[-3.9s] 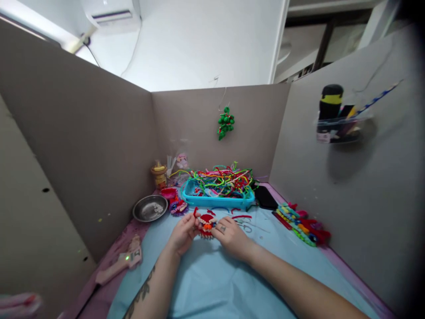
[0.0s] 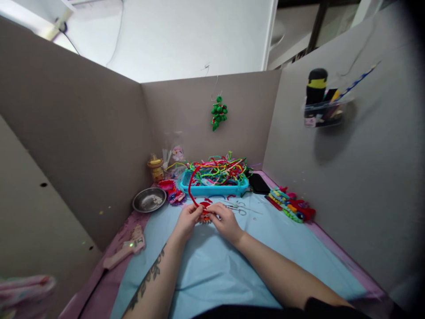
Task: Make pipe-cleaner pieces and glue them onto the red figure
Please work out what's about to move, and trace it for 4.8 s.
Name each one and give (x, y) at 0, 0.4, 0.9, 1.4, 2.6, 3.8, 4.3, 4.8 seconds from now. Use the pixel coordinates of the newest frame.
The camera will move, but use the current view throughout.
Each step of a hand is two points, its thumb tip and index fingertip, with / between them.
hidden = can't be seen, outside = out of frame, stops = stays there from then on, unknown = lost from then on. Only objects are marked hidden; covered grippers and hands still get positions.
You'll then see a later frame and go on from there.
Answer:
red pipe cleaner: (191, 182) (201, 182) (227, 200) (231, 206) (240, 215) (235, 196) (231, 197) (191, 203)
left hand: (205, 207)/(204, 211) (204, 208)/(202, 204) (207, 211)/(206, 212) (210, 215)/(210, 220) (214, 218)/(214, 223) (208, 210)/(207, 216) (212, 213)/(212, 208) (210, 209)/(210, 211)

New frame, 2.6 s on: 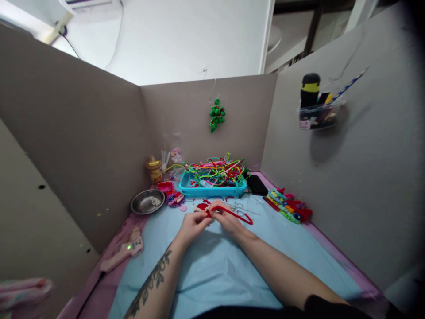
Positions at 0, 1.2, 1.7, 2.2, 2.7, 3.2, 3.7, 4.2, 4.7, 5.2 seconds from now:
red pipe cleaner: (238, 216) (233, 198) (229, 199) (189, 205) (191, 202) (192, 204) (193, 206) (197, 199) (213, 199) (196, 201)
left hand: (211, 220)/(212, 224) (206, 211)/(205, 218) (210, 214)/(210, 210) (208, 210)/(208, 213) (211, 213)/(211, 216) (209, 211)/(210, 215) (207, 209)/(206, 212) (207, 214)/(208, 218) (209, 217)/(209, 219) (204, 208)/(204, 212)
right hand: (211, 212)/(211, 214) (209, 213)/(208, 211) (211, 211)/(210, 213) (211, 213)/(207, 211) (213, 212)/(208, 212) (207, 213)/(207, 211) (211, 207)/(212, 213) (209, 217)/(204, 217) (207, 222)/(205, 222) (208, 214)/(207, 218)

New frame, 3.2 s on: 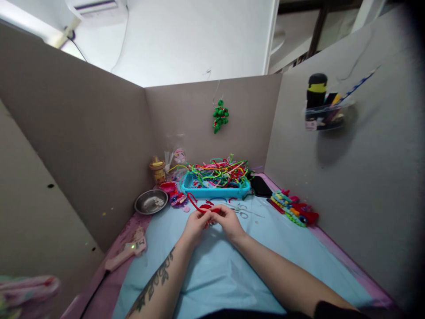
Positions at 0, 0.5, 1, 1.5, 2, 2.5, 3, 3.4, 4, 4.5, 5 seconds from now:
red pipe cleaner: (195, 205) (197, 207) (201, 199) (216, 200) (200, 201) (200, 203) (201, 199) (200, 205) (200, 206) (202, 205) (203, 203)
left hand: (212, 211)/(213, 216) (211, 210)/(210, 213) (210, 215)/(211, 219) (212, 218)/(212, 220) (208, 209)/(207, 213) (210, 212)/(208, 218) (210, 213)/(209, 218) (206, 209)/(204, 218) stops
right hand: (211, 214)/(211, 212) (215, 208)/(215, 213) (213, 218)/(208, 218) (210, 222)/(209, 223) (211, 215)/(210, 219) (213, 215)/(216, 220) (214, 218)/(214, 222) (212, 218)/(208, 211) (211, 214)/(209, 215) (214, 214)/(216, 219) (211, 214)/(212, 216)

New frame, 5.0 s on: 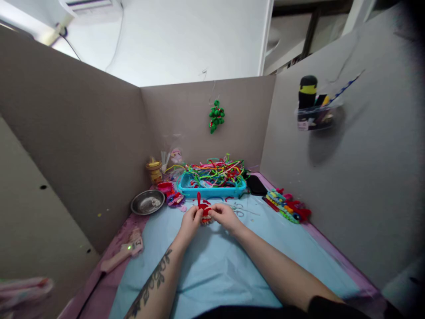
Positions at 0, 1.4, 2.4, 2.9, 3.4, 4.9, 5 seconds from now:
right hand: (207, 213)/(208, 216) (208, 213)/(212, 219) (207, 216)/(211, 220) (210, 206)/(210, 211) (207, 207)/(207, 212) (206, 219)/(213, 223) (207, 220)/(213, 222)

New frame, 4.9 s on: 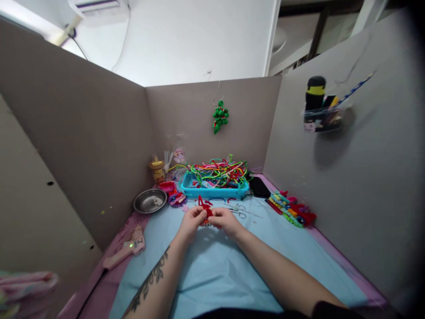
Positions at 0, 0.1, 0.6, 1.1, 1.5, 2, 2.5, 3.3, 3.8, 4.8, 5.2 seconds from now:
red pipe cleaner: (205, 209) (206, 210) (209, 219) (209, 213) (210, 214) (208, 207) (206, 207) (207, 208) stops
right hand: (208, 220)/(215, 224) (209, 220)/(215, 223) (213, 224)/(217, 227) (214, 211)/(211, 211) (214, 212)/(212, 215) (210, 212)/(211, 215) (210, 210)/(215, 217) (210, 212)/(214, 217) (211, 215)/(209, 220) (210, 218)/(214, 223) (210, 220)/(216, 225)

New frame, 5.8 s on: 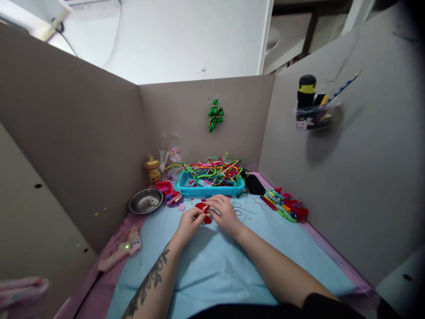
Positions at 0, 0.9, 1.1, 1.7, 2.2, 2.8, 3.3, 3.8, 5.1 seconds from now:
left hand: (205, 215)/(206, 219) (200, 207)/(200, 213) (200, 207)/(200, 211) (201, 210)/(204, 206) (202, 210)/(203, 212) (204, 215)/(206, 209) (199, 210)/(200, 208) (203, 214)/(204, 212) (207, 216)/(209, 215)
right hand: (210, 210)/(205, 205) (204, 214)/(204, 218) (203, 214)/(207, 222) (205, 216)/(205, 222) (204, 218)/(204, 224) (205, 216)/(208, 224) (208, 209)/(208, 209) (206, 212)/(205, 213) (208, 211)/(207, 215)

